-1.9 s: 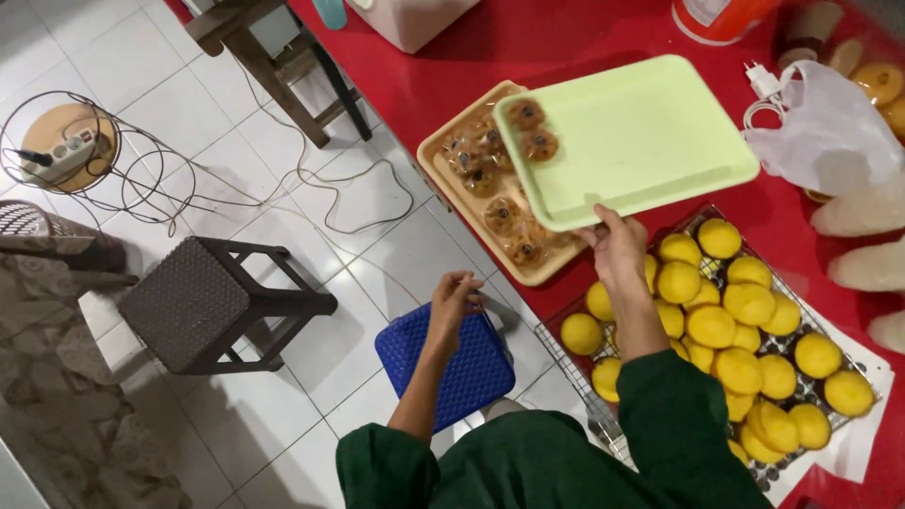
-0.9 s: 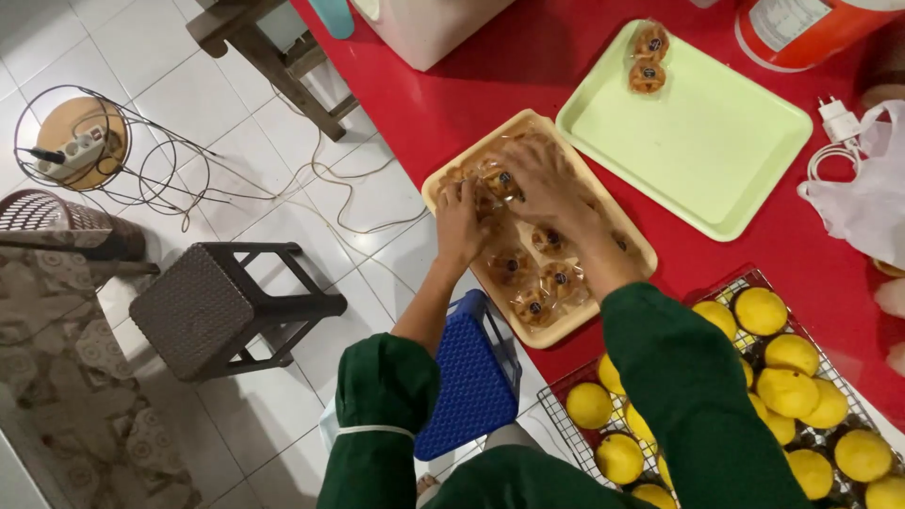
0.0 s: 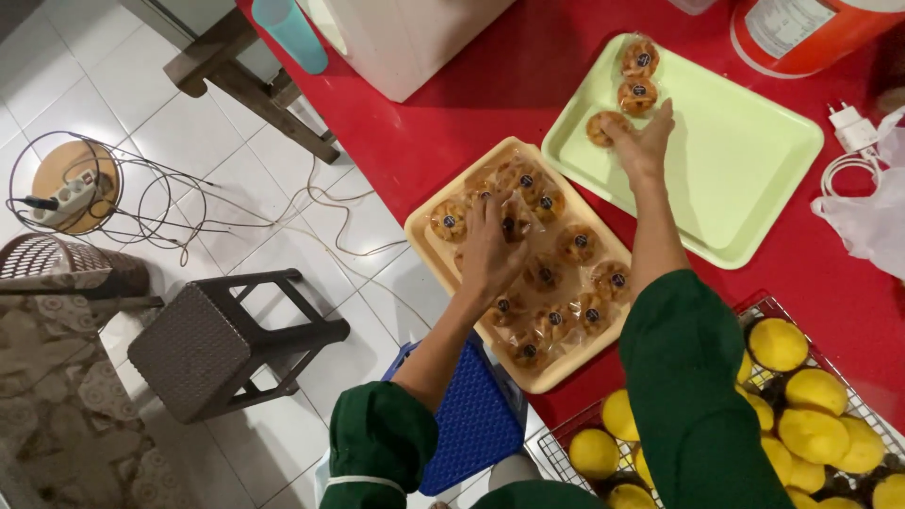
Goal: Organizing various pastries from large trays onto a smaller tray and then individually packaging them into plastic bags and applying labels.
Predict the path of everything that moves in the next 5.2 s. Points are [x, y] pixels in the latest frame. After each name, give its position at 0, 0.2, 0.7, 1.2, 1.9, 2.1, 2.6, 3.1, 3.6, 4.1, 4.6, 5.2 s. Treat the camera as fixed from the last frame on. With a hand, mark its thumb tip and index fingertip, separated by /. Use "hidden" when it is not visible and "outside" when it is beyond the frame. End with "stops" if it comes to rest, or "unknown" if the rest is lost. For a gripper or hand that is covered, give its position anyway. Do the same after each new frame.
peach plastic tray of wrapped pastries: [526, 264] [526, 264] [526, 264] [526, 264] [526, 264] [526, 264] [526, 264] [506, 268] [472, 288] [434, 419] outside outside
wrapped pastry with black label: [636, 96] [636, 96] [605, 90] [594, 100] [594, 100] [594, 100] [594, 100] [594, 100] [594, 100] hidden hidden hidden
wrapped pastry with black label: [605, 129] [587, 124] [580, 132] [580, 132] [580, 132] [580, 132] [580, 132] [580, 132] [580, 132] hidden hidden hidden
wrapped pastry with black label: [509, 223] [526, 218] [548, 208] [584, 185] [659, 88] [642, 92] [642, 92] [642, 92] [642, 92] hidden hidden hidden
wrapped pastry with black label: [523, 181] [523, 181] [523, 181] [523, 181] [523, 181] [520, 178] [604, 140] [639, 121] [633, 98] hidden hidden hidden
left hand: [525, 244]/[513, 191] [537, 239]/[529, 185] [564, 225]/[550, 186] [599, 209]/[582, 149] [462, 296]/[460, 310] [466, 299]/[468, 312] [459, 301]/[463, 290] [447, 281]/[469, 276] [410, 310]/[433, 300] [372, 389]/[407, 386] outside outside
right hand: [600, 121]/[667, 102] [589, 124]/[622, 104] [596, 83]/[613, 57] [586, 185]/[579, 156] [679, 98]/[693, 79] [519, 201]/[521, 160] [581, 149]/[598, 124] [631, 149]/[655, 102] [673, 192]/[678, 168] [693, 300]/[683, 289] outside outside

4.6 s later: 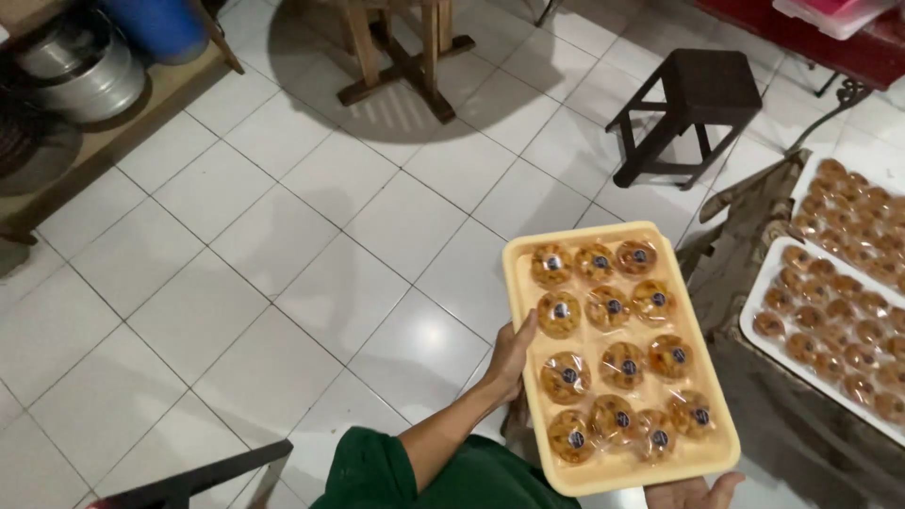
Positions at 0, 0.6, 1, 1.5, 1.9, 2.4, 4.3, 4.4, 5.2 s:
peach plastic tray of wrapped pastries: [619, 356] [176, 236] [66, 164] [34, 119] [8, 96] [59, 71] hidden hidden hidden
left hand: [536, 320]/[549, 329] [119, 279]/[156, 269] [20, 201]/[66, 204] [18, 161]/[54, 181] [2, 156]/[43, 180] [95, 88]/[96, 91] unknown
right hand: [705, 423]/[658, 389] [284, 210]/[284, 219] [166, 142]/[172, 153] [125, 107]/[139, 123] [95, 98]/[112, 126] [277, 230]/[290, 229] [713, 461]/[706, 464] [754, 422]/[746, 424] outside

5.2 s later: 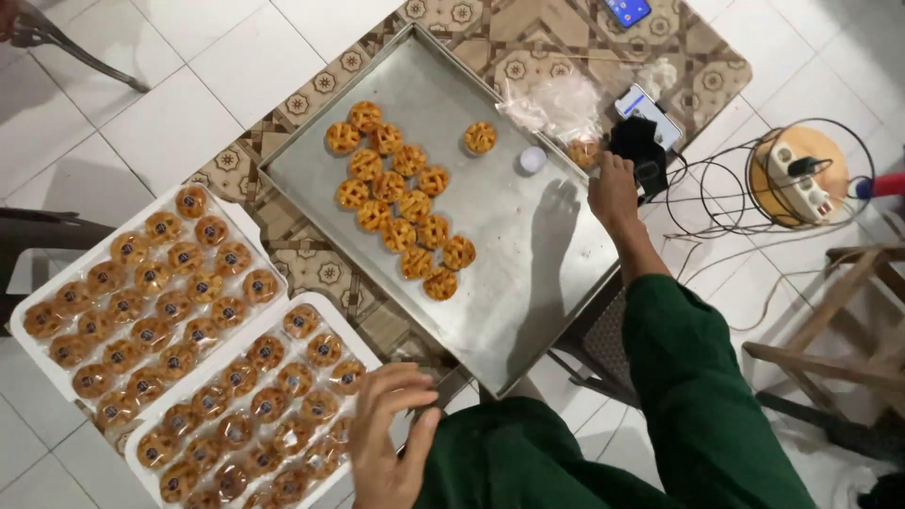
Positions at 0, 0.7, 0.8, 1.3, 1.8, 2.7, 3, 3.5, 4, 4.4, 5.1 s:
unlabelled pastry in a clear wrapper: [584, 153] [581, 165] [588, 160] [544, 246] [524, 268] [526, 263] [526, 262] [526, 259] [524, 259] [527, 255] [524, 232]
small white roll of labels: [532, 160] [532, 160] [532, 160] [532, 160] [535, 168] [539, 179] [534, 179] [533, 179] [532, 180] [535, 190] [539, 244]
left hand: [427, 403]/[437, 399] [546, 265]/[548, 259] [551, 257]/[551, 249] [543, 233]/[538, 226] [522, 254]/[518, 248] [523, 249]/[518, 245] [525, 247]/[519, 243] [525, 246]/[520, 241] [522, 245]/[518, 241] [525, 240]/[520, 238] [540, 229]/[526, 219]
right hand: [600, 179]/[597, 156] [582, 169]/[593, 153] [587, 169]/[600, 147] [555, 181]/[552, 174] [531, 186]/[529, 157] [542, 174]/[531, 168] [540, 174]/[532, 173] [542, 174]/[535, 175] [537, 177]/[538, 182] [544, 185]/[540, 184] [542, 229]/[525, 213]

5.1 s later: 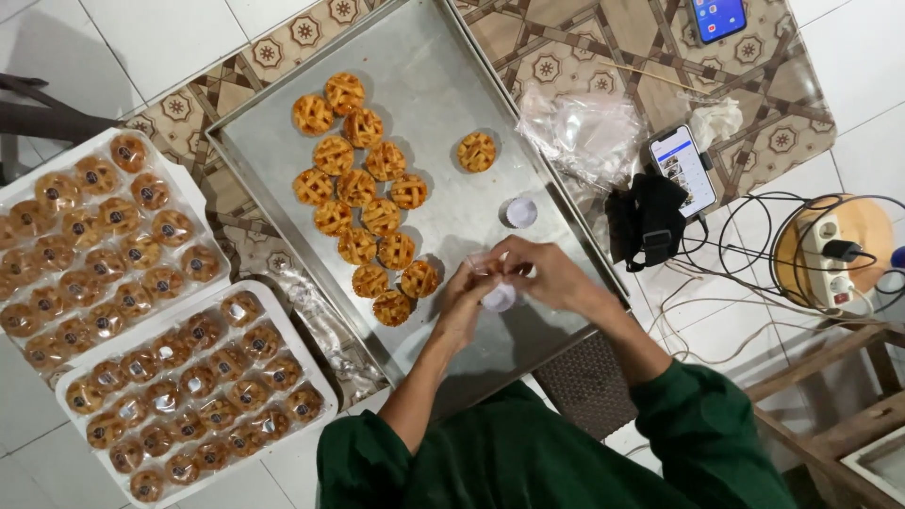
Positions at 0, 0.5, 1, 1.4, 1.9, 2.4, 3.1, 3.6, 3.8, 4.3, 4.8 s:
unlabelled pastry in a clear wrapper: [488, 273] [497, 323] [469, 427] [445, 389] [454, 316] [481, 299] [432, 355] [437, 401] [440, 451] outside outside
small white roll of labels: [498, 296] [501, 356] [478, 454] [452, 424] [463, 346] [495, 325] [445, 380] [441, 427] [433, 475] outside outside
bunch of small clear plastic bags: [591, 134] [580, 128] [584, 128] [593, 131] [639, 91] [489, 237] [443, 318] [469, 374] [484, 442] outside outside
left hand: [505, 277]/[496, 256] [508, 341]/[508, 312] [486, 457]/[500, 411] [454, 415]/[461, 367] [470, 339]/[467, 293] [500, 325]/[485, 275] [452, 377]/[444, 335] [450, 430]/[456, 388] [441, 485]/[465, 437] outside outside
right hand: [508, 275]/[494, 255] [583, 134]/[597, 95] [581, 141]/[600, 115] [614, 122]/[619, 117] [645, 113]/[641, 117] [513, 247]/[507, 235] [456, 325]/[457, 317] [468, 404]/[485, 365] [481, 456]/[498, 438] outside outside

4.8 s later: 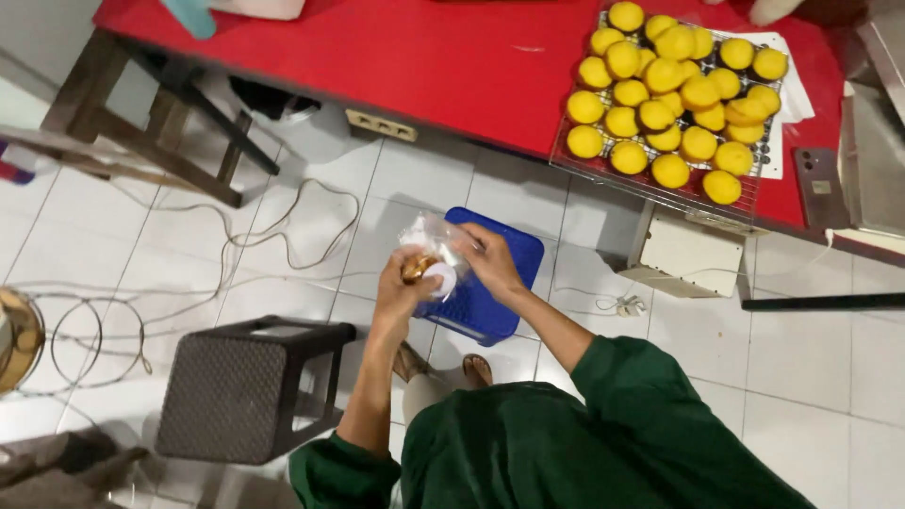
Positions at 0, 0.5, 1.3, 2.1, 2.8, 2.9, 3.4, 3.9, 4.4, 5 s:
unlabelled pastry in a clear wrapper: [417, 267] [422, 88] [409, 65] [393, 40] hidden hidden hidden hidden hidden hidden
small white roll of labels: [440, 280] [436, 105] [424, 75] [412, 65] stops
bunch of small clear plastic bags: [436, 240] [437, 73] [419, 22] outside stops
left hand: [441, 278]/[421, 249] [437, 114]/[428, 85] [428, 86]/[409, 32] [427, 73]/[419, 48] [370, 382]/[355, 377] [371, 411]/[357, 408] outside outside outside outside
right hand: [453, 238]/[449, 227] [454, 100]/[457, 94] [449, 76]/[469, 48] [454, 139]/[448, 117] [429, 313]/[410, 308] [416, 322]/[397, 318] outside outside outside outside

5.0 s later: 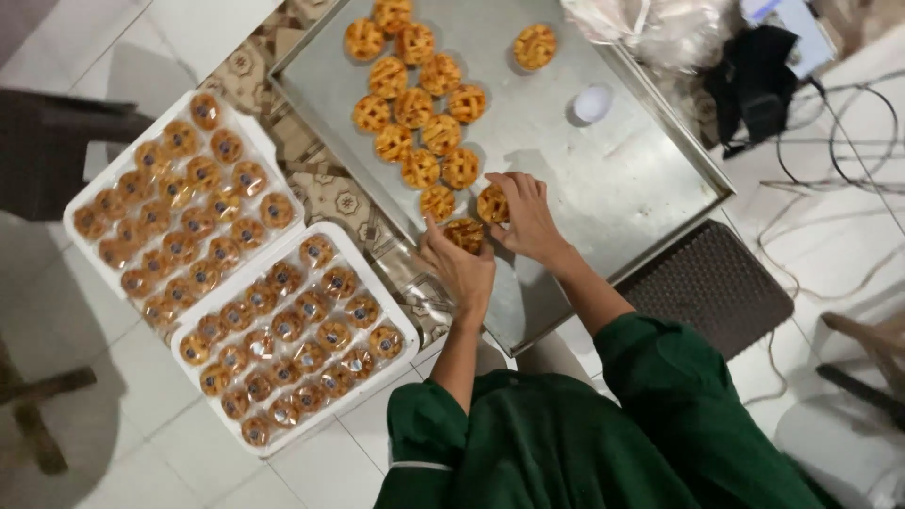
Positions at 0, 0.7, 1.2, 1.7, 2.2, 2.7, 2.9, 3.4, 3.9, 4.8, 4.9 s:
unwrapped lattice pastry: [465, 235] [660, 391] outside outside outside outside outside outside outside stops
unwrapped lattice pastry: [493, 204] outside outside outside outside outside outside outside stops
left hand: [488, 238]/[424, 214] [642, 402]/[695, 367] outside outside outside outside outside outside outside outside outside/[670, 486]
right hand: [495, 229]/[487, 177] [676, 477]/[736, 481] outside outside outside outside outside outside outside outside outside

